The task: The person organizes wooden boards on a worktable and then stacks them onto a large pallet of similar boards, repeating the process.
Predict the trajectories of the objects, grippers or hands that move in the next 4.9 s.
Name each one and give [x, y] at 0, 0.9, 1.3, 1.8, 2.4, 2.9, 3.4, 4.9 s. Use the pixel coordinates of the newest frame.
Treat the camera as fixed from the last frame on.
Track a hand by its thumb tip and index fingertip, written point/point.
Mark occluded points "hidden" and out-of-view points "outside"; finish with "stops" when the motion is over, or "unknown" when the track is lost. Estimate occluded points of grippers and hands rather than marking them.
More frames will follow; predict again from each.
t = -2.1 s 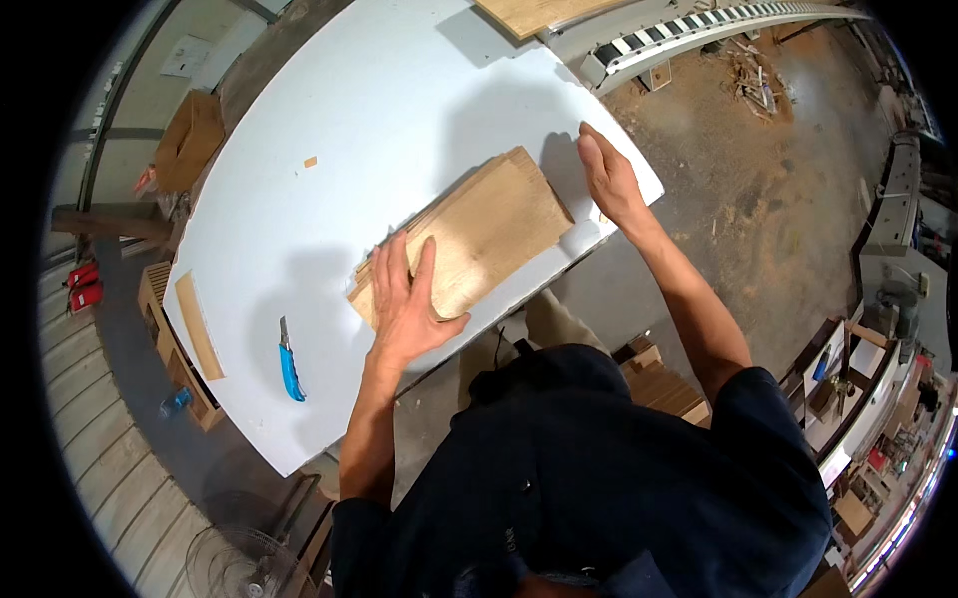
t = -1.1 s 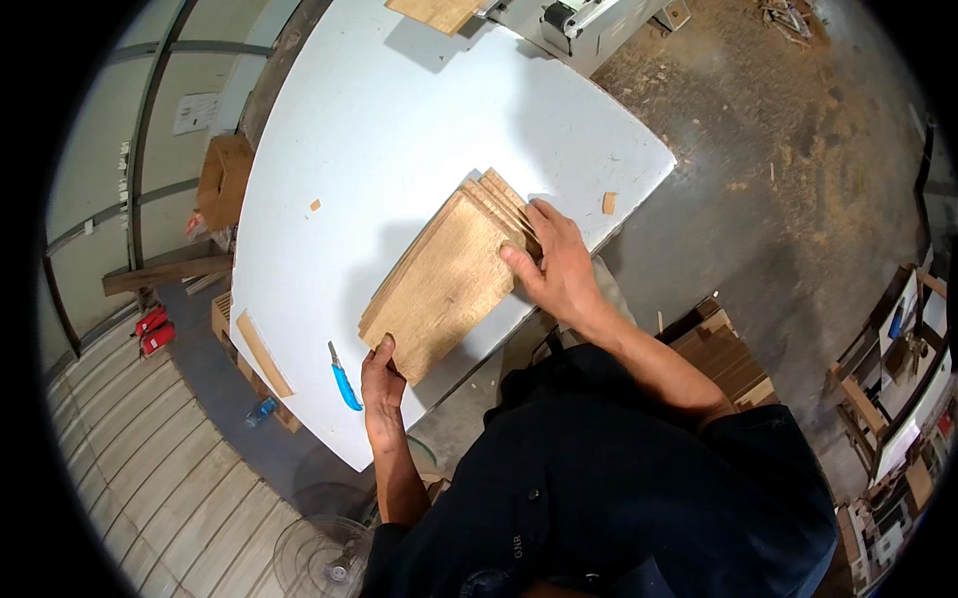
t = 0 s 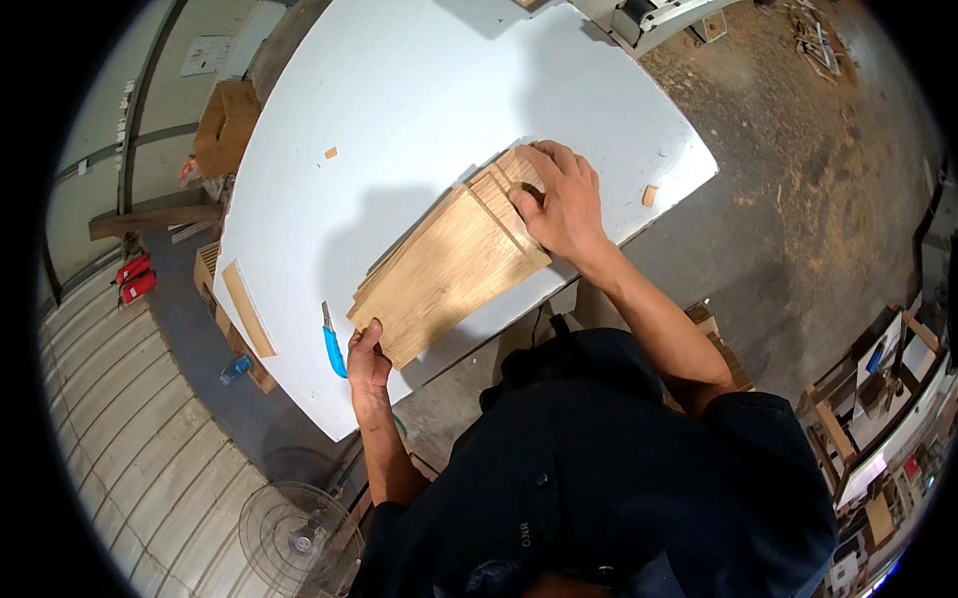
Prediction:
stack of light wooden boards: [452, 262] [462, 259] [462, 257] [460, 256] [464, 232] [445, 222] [436, 224] [504, 520]
left hand: [375, 321]/[375, 309] [375, 320]/[373, 306] [375, 319]/[375, 302] [387, 309]/[388, 294] [413, 282]/[395, 263] [415, 280]/[354, 247] [378, 283]/[356, 257] [489, 488]/[524, 486]
right hand: [524, 193]/[529, 156] [550, 163]/[552, 155] [550, 150]/[552, 144] [525, 167]/[550, 178] [536, 202]/[552, 175] [523, 222]/[553, 126] [520, 221]/[520, 149] [487, 548]/[520, 549]

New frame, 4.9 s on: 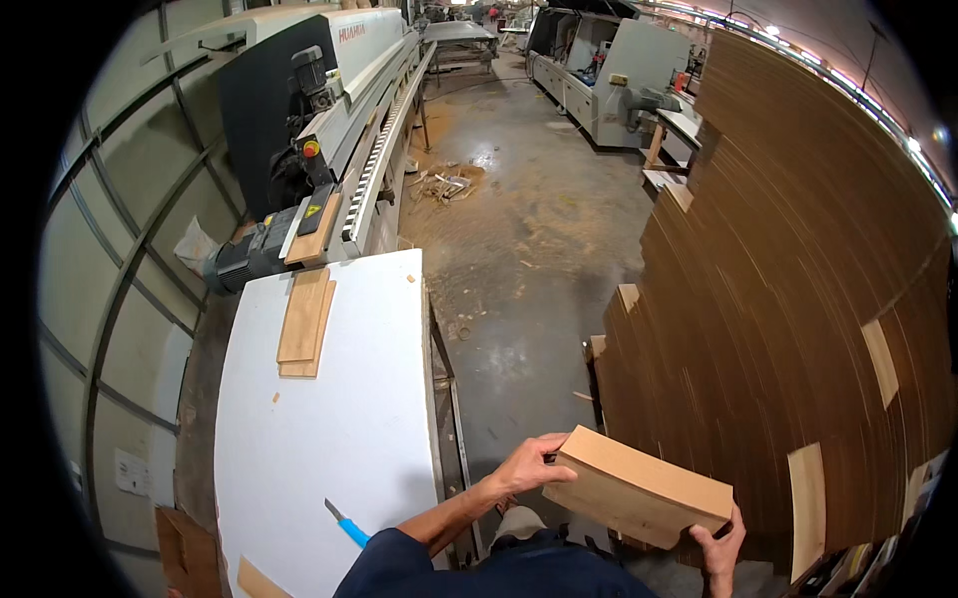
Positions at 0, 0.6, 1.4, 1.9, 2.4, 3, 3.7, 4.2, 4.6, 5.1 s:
stack of light wooden boards: [641, 487] [664, 576] [798, 512] [791, 513] [803, 494] [800, 486] [790, 483] [778, 475] [815, 507] [852, 554]
left hand: [573, 478]/[582, 438] [623, 580]/[637, 539] [824, 452]/[811, 455] [809, 523]/[833, 475] [821, 495]/[797, 454] [775, 396]/[743, 369] [764, 398]/[748, 369] [787, 462]/[757, 416] [790, 494]/[783, 456] [750, 480]/[740, 439]
right hand: [693, 528]/[718, 494] outside [823, 566]/[810, 562] [824, 562]/[808, 560] [837, 542]/[815, 543] [848, 551]/[857, 522] [848, 543]/[860, 513] [848, 543]/[855, 523] [843, 518]/[852, 500] [842, 522]/[858, 498]

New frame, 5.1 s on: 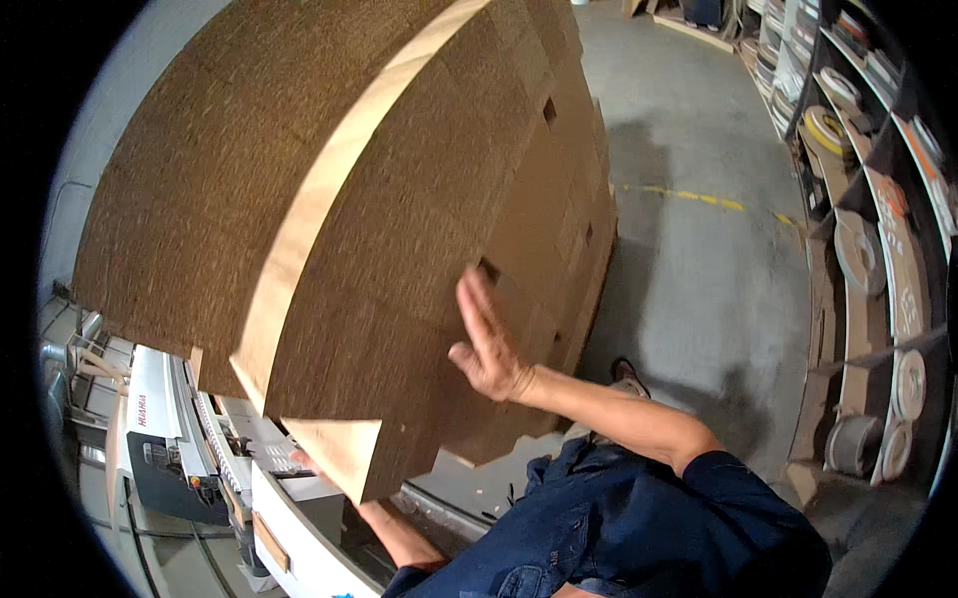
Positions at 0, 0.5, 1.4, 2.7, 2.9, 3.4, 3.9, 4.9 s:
left hand: [294, 456]/[306, 420] [325, 468]/[326, 455] [427, 70]/[380, 91] outside/[470, 10] [518, 14]/[474, 19] [526, 43]/[484, 30] [497, 13]/[453, 12] [484, 4]/[424, 50]
right hand: [452, 342]/[465, 273] [512, 130]/[526, 94] [667, 129]/[668, 134] [626, 97]/[631, 106] [621, 113]/[625, 121] [562, 54]/[555, 68] outside outside

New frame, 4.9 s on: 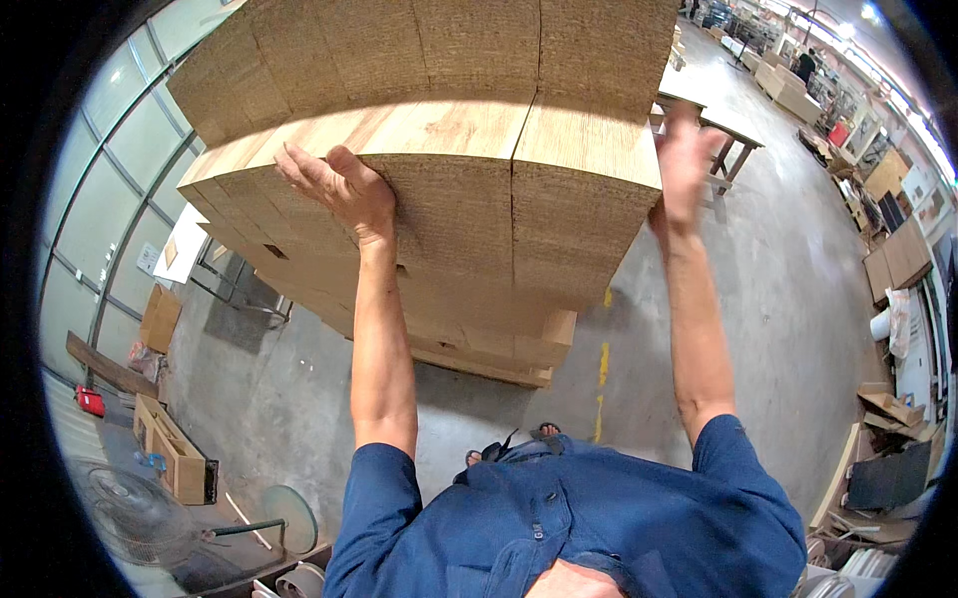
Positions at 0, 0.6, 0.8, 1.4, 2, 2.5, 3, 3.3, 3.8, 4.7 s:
left hand: [335, 156]/[282, 149] [337, 164]/[285, 154] [342, 179]/[286, 168] [305, 202]/[265, 201] [229, 220]/[237, 203] [232, 243]/[221, 246] [261, 255]/[245, 254] [264, 250]/[266, 246] [345, 246]/[315, 235] [293, 248]/[293, 243]
right hand: [725, 144]/[672, 100] [673, 140]/[637, 119] [680, 147]/[629, 127] [618, 159]/[600, 151] [620, 167]/[604, 157] [609, 179]/[591, 168] [603, 179]/[577, 173] [610, 189]/[582, 182] [621, 222]/[596, 215] [592, 274]/[584, 249]

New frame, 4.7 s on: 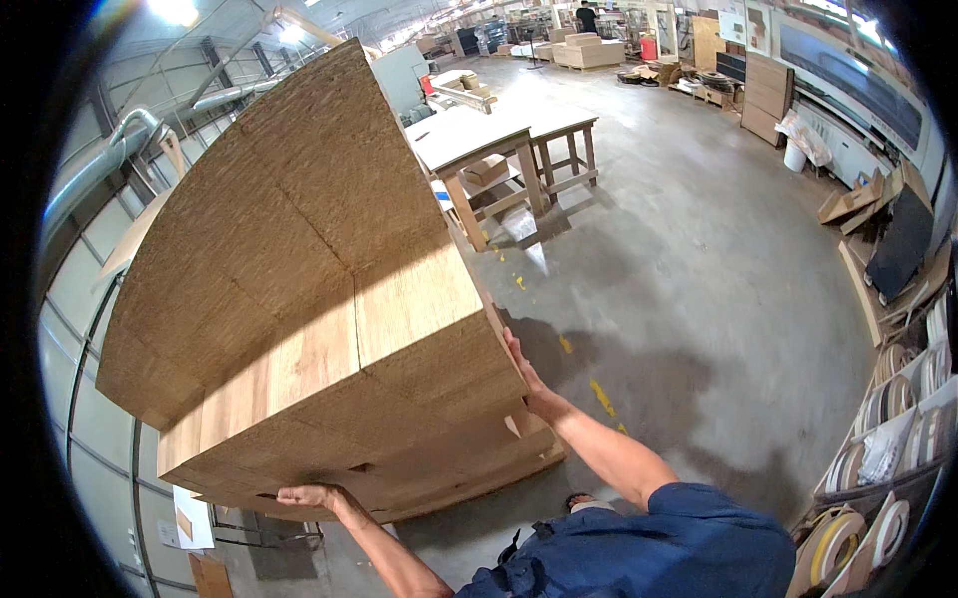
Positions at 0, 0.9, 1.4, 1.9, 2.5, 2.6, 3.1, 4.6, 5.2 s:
light wooden board: hidden hidden hidden hidden hidden hidden [162, 372] [171, 397] [188, 396]
left hand: [275, 487]/[273, 480] [399, 569]/[408, 568] outside outside [248, 515]/[255, 515] [238, 500]/[244, 500] [211, 441]/[215, 442] [192, 407]/[180, 406] [196, 406]/[181, 407]
right hand: [516, 355]/[499, 336] [571, 475]/[565, 460] [412, 566]/[417, 556] [323, 571]/[331, 566] [269, 515]/[277, 514] [266, 506]/[275, 506] [255, 438]/[260, 442] [198, 381]/[200, 381] [200, 380]/[201, 379]

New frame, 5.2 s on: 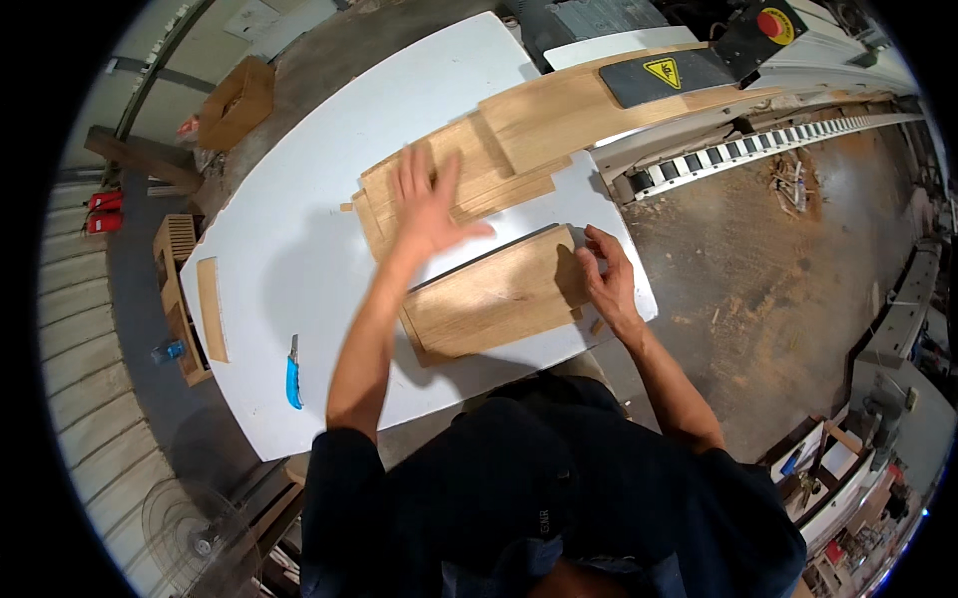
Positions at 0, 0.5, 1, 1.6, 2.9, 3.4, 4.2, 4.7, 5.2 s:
light wooden board: [442, 182] [448, 260] [500, 302] [501, 310] hidden hidden hidden hidden hidden
light wooden board: hidden hidden [574, 108] [574, 108] [504, 298] [509, 302] [495, 304] hidden hidden
light wooden board: hidden hidden hidden hidden [573, 115] [573, 115] [500, 136] [497, 292] [512, 306]
left hand: [490, 241]/[455, 157] [449, 302]/[415, 229] [501, 346]/[479, 284] [525, 358]/[500, 298] [493, 358]/[483, 290] [498, 353]/[491, 289] [507, 193]/[491, 108] [511, 344]/[497, 277] [490, 293]/[465, 226]
right hand: [584, 253]/[591, 232] [580, 274]/[589, 255] [498, 309]/[515, 252] [527, 272]/[559, 221] [494, 339]/[506, 289] [566, 219]/[593, 182] [616, 274]/[629, 253] [488, 305]/[503, 254] [615, 227]/[631, 207]

